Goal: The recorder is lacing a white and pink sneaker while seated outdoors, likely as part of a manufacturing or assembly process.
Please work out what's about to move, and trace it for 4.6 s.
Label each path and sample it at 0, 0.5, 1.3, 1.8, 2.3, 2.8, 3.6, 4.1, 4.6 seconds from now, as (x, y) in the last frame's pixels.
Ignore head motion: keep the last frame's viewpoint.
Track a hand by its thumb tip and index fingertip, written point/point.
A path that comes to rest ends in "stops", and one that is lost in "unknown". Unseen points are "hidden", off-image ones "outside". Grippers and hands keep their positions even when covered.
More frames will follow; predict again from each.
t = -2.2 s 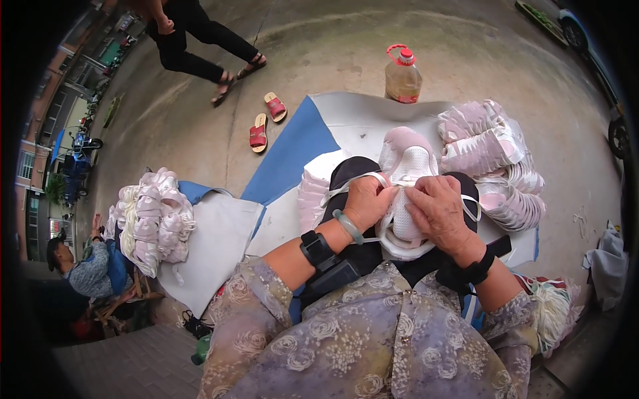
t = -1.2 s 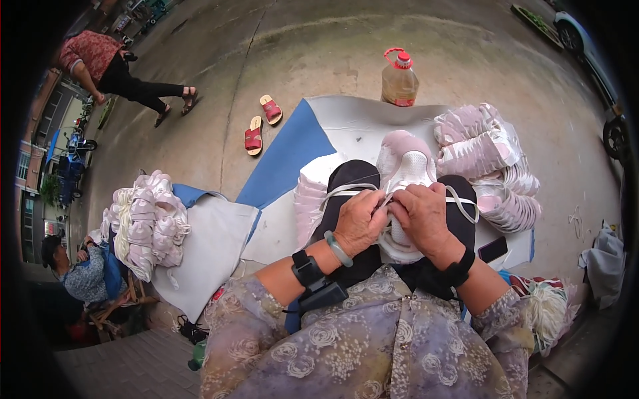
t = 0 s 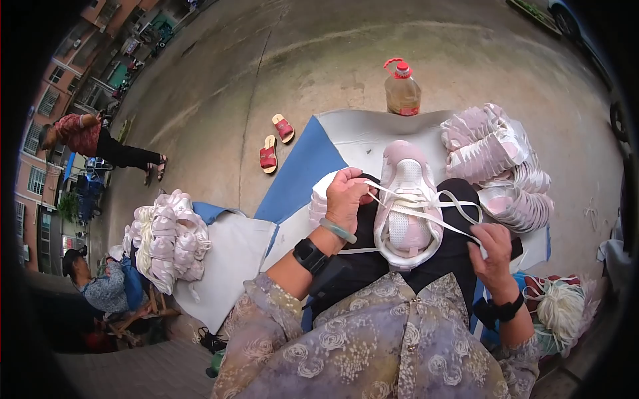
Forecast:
white and pink sneaker: (407, 205) (404, 205) (404, 203) (404, 204) (406, 201) (407, 209) (414, 199) stops
white shoelace: (409, 203) (406, 203) (421, 203) (430, 205) (403, 205) (407, 206) (416, 199) stops
left hand: (367, 184)/(361, 172) (372, 195)/(370, 180) (416, 215)/(413, 210) (422, 215)/(422, 208) (268, 229)/(267, 226) (332, 227)/(330, 219) (396, 229)/(394, 203) (353, 223)/(340, 191) (66, 317)/(54, 315)
right hand: (474, 244)/(476, 230) (481, 245)/(479, 237) (426, 226)/(430, 205) (433, 219)/(434, 207) (436, 219)/(439, 204) (564, 64)/(561, 48) (485, 187)/(481, 173) (454, 207)/(453, 195) (453, 219)/(451, 198)

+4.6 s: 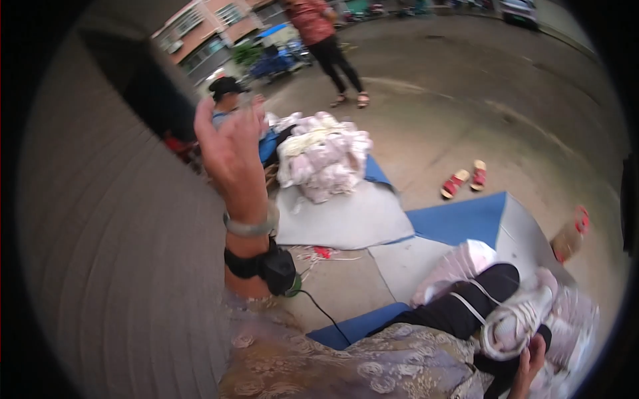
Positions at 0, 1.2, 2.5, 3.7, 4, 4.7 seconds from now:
white and pink sneaker: (517, 319) (516, 315) (519, 315) (529, 313) (530, 315) (518, 316)
white shoelace: (517, 317) (515, 316) (513, 319) (516, 302) (531, 299) (525, 330)
left hand: (264, 114)/(233, 97) (501, 320)/(513, 304) (489, 283)/(491, 286) (515, 280)/(530, 280) (531, 271)/(544, 271) (516, 326)/(521, 319)
right hand: (524, 350)/(534, 337) (507, 350)/(527, 338) (532, 357)/(535, 357) (533, 305)/(529, 295) (546, 308)/(536, 305) unknown

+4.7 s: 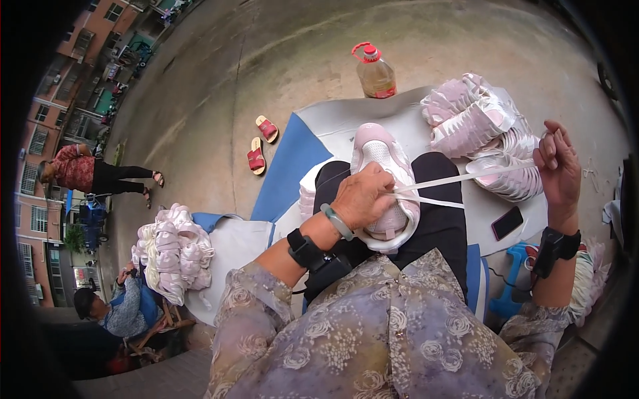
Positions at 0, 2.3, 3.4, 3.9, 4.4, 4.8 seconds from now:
white shoelace: (407, 188) (374, 187) (385, 184) (384, 184) (384, 185) (393, 191)
left hand: (390, 199)/(387, 190) (174, 183)/(173, 179) (381, 205)/(378, 199) (378, 205)/(377, 200) (377, 207)/(374, 199) (366, 213)/(357, 206)
right hand: (558, 133)/(545, 119) (566, 165)/(561, 154) (401, 204)/(400, 201) (399, 202)/(396, 200) (398, 201)/(400, 201) (507, 189)/(509, 188)

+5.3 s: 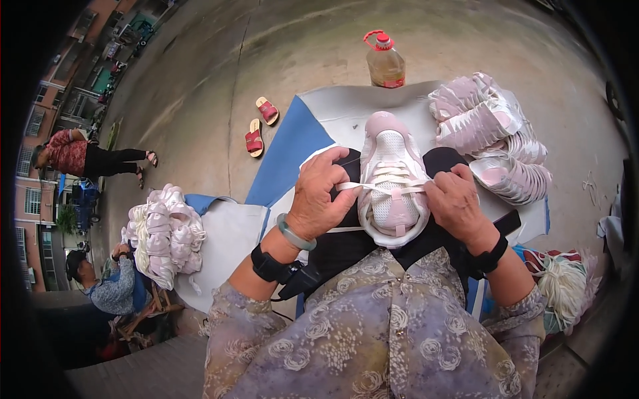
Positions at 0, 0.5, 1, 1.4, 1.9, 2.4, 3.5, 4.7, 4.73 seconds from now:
white shoelace: (391, 183) (399, 184) (415, 179) (399, 183) (392, 177) (393, 175) (388, 175) (387, 186) (386, 187)
left hand: (355, 193)/(341, 188) (370, 195)/(368, 184) (403, 201)/(410, 194) (362, 190)/(362, 182) (378, 214)/(384, 199) (375, 206)/(385, 192) (369, 200)/(380, 187) (277, 189)/(278, 189) (276, 189)/(276, 189)
right hand: (434, 197)/(433, 193) (494, 210)/(493, 205) (567, 76)/(554, 67) (455, 168)/(454, 171) (411, 217)/(408, 208) (419, 202)/(420, 196) (401, 199)/(401, 195) (418, 219)/(414, 210) (422, 210)/(419, 201)

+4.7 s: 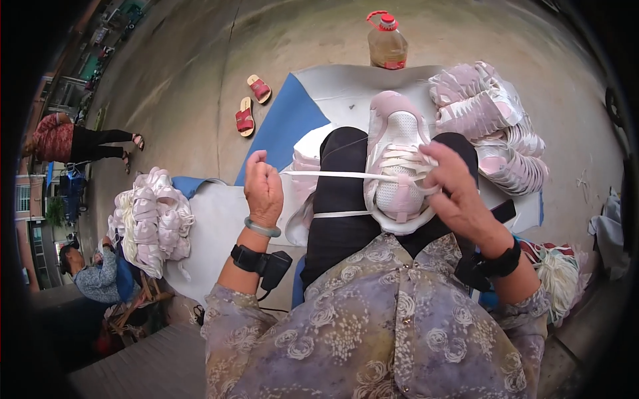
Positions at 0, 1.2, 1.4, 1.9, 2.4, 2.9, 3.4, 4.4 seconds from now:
white and pink sneaker: (399, 164) (407, 164) (408, 166) (409, 165) (407, 168) (402, 161) (413, 158) (427, 135)
white shoelace: (395, 170) (408, 167) (408, 170) (409, 168) (406, 173) (401, 166) (413, 167) (429, 135)
left hand: (274, 169)/(274, 169) (268, 181)/(269, 174) (266, 181)/(267, 174) (268, 188)/(269, 185) (214, 192)/(213, 190) (210, 165)/(208, 168) (188, 94)/(190, 87) (356, 163)/(411, 177)
right hand: (433, 196)/(431, 187) (438, 186)/(439, 168) (442, 196)/(445, 180) (462, 193)/(465, 187) (552, 190)/(549, 182) (556, 170)/(560, 175) (569, 76)/(564, 64) (540, 192)/(622, 170)

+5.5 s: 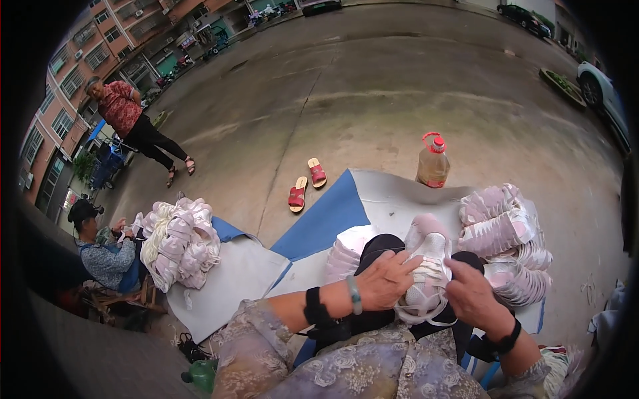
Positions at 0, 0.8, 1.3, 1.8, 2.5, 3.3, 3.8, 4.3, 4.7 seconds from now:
left hand: (402, 289)/(402, 283) (404, 293)/(403, 289) (397, 283)/(397, 280) (340, 250)/(337, 253) (402, 257)/(401, 261) (403, 276)/(402, 279) (407, 274)/(404, 279) (410, 276)/(407, 274) (413, 294)/(410, 273)
right hand: (450, 296)/(452, 291) (442, 301)/(445, 295) (567, 237)/(566, 230) (492, 297)/(494, 302) (457, 266)/(456, 269) (443, 290)/(444, 288) (492, 257)/(490, 242) (469, 271)/(467, 268) (435, 307)/(457, 304)

